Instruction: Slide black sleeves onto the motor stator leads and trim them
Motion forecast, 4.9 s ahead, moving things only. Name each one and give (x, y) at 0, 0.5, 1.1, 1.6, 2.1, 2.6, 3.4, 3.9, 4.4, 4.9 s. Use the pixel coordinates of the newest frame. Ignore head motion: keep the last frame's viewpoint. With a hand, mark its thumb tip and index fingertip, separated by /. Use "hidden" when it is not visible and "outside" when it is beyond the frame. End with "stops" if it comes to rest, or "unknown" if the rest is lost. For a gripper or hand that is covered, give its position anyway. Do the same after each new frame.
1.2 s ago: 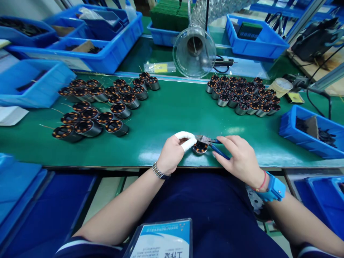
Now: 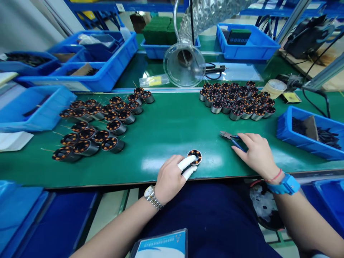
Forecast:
copper-wound motor stator: (194, 158) (190, 96) (198, 90) stops
copper-wound motor stator: (148, 97) (148, 97) (149, 100) (150, 104) (156, 133) (187, 159) (199, 167) stops
copper-wound motor stator: (139, 92) (139, 92) hidden hidden (160, 122) stops
left hand: (193, 170)/(195, 161) (193, 100)/(191, 97) (176, 98)/(169, 89) (156, 107)/(152, 101) (160, 144)/(158, 131) (188, 166)/(188, 159) (204, 178)/(205, 157) stops
right hand: (234, 147)/(237, 136) (229, 162)/(227, 153) (228, 162)/(226, 154) (229, 162)/(227, 154) (292, 124)/(290, 127) (291, 124)/(289, 126) (211, 149)/(212, 152) (210, 150)/(212, 153) (210, 156)/(208, 157) (209, 158)/(206, 161)

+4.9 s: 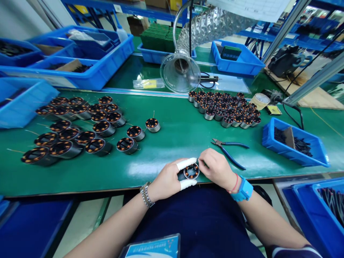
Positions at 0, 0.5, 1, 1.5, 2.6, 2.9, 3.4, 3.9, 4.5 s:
copper-wound motor stator: (190, 171) (190, 172) (191, 172) (189, 177) (187, 166) (189, 165) (194, 163) stops
left hand: (196, 182)/(198, 161) (194, 183)/(193, 157) (196, 182)/(195, 162) (192, 193)/(197, 170) (177, 169)/(179, 165) (170, 159)/(175, 164) (190, 164)/(189, 160) (175, 145)/(173, 144) (181, 163)/(177, 157)
right hand: (200, 162)/(198, 165) (198, 161)/(194, 162) (197, 160)/(199, 166) (203, 172)/(202, 174) (193, 179)/(192, 157) (186, 174)/(185, 158) (187, 170)/(194, 160) (187, 168)/(195, 162) (188, 170)/(197, 158)

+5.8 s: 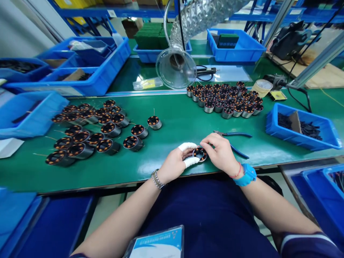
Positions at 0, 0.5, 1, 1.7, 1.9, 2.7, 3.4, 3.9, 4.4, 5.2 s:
blue-handled cutting pliers: (224, 135) (225, 137) (223, 144) (221, 145) (224, 141) (213, 146) (224, 139) (210, 150) (210, 150) (221, 141)
left hand: (201, 161)/(199, 149) (205, 150)/(204, 141) (209, 144)/(208, 144) (209, 143)/(208, 143) (207, 146)/(205, 140) (200, 145)/(199, 144) (196, 151)/(193, 146) (198, 150)/(196, 149) (198, 150)/(196, 149) (192, 160)/(188, 147)
right hand: (203, 144)/(201, 148) (224, 147)/(231, 131) (228, 155)/(230, 139) (228, 155)/(228, 143) (229, 152)/(231, 138) (221, 155)/(221, 142) (229, 150)/(231, 136) (217, 160)/(217, 145) (216, 161)/(217, 147) (206, 164)/(204, 152)

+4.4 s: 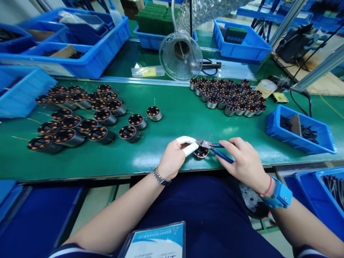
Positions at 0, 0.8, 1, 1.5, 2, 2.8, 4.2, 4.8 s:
blue-handled cutting pliers: (212, 146) (228, 134) stops
copper-wound motor stator: (201, 151) (200, 150) (199, 149) (209, 151) (214, 154) (205, 153) (249, 122) (285, 97)
left hand: (200, 145)/(198, 144) (193, 156)/(189, 142) (188, 153)/(184, 141) (186, 152)/(184, 142) (186, 153)/(184, 143) (185, 154)/(184, 144) (187, 155)/(185, 146) (189, 156)/(187, 147)
right hand: (217, 158)/(219, 144) (207, 160)/(205, 148) (199, 157)/(199, 154) (214, 160)/(211, 159) (222, 166)/(218, 161) (204, 162)/(205, 158) (249, 127)/(249, 124) (284, 95)/(286, 95)

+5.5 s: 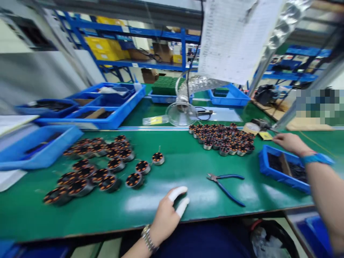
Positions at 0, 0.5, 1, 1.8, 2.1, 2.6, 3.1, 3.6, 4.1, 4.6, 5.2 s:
copper-wound motor stator: (157, 158) (158, 159) (190, 200) (192, 203) (192, 203) (192, 203) (192, 203) (193, 203) (193, 203) (192, 204) (191, 215)
thin black sleeve: hidden hidden hidden (198, 186) (198, 186) (199, 187) (198, 187) (198, 187) (196, 189) (194, 192) hidden
left hand: (186, 200)/(187, 191) (160, 165)/(158, 162) (193, 209)/(193, 202) (198, 213)/(200, 190) (198, 214)/(200, 190) (198, 214)/(199, 189) (198, 213)/(199, 190) (198, 214)/(199, 190) (198, 214)/(194, 184) (198, 214)/(194, 188) (194, 233)/(198, 207)
right hand: (270, 144)/(270, 144) (268, 162)/(267, 163) (270, 160)/(271, 160) (201, 182)/(200, 182) (200, 182)/(199, 183) (200, 188)/(198, 188) (201, 188)/(198, 189) (201, 189)/(197, 190) (200, 188)/(195, 188) (194, 191)/(199, 195) (204, 209)/(202, 212)

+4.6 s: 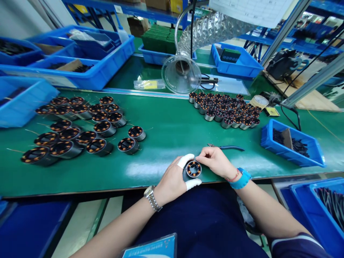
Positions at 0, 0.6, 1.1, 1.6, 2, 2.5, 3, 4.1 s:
copper-wound motor stator: (192, 170) (192, 179) (189, 169) (190, 168) (191, 168) (191, 165) stops
left hand: (198, 179)/(195, 156) (195, 194)/(200, 172) (192, 178)/(199, 164) (189, 177)/(198, 157) (181, 166)/(181, 167) (172, 148)/(171, 146) (183, 156)/(180, 157) (186, 164)/(186, 164)
right hand: (195, 158)/(200, 162) (206, 174)/(204, 177) (199, 167)/(196, 171) (204, 176)/(197, 169) (195, 175)/(186, 159) (187, 176)/(190, 161) stops

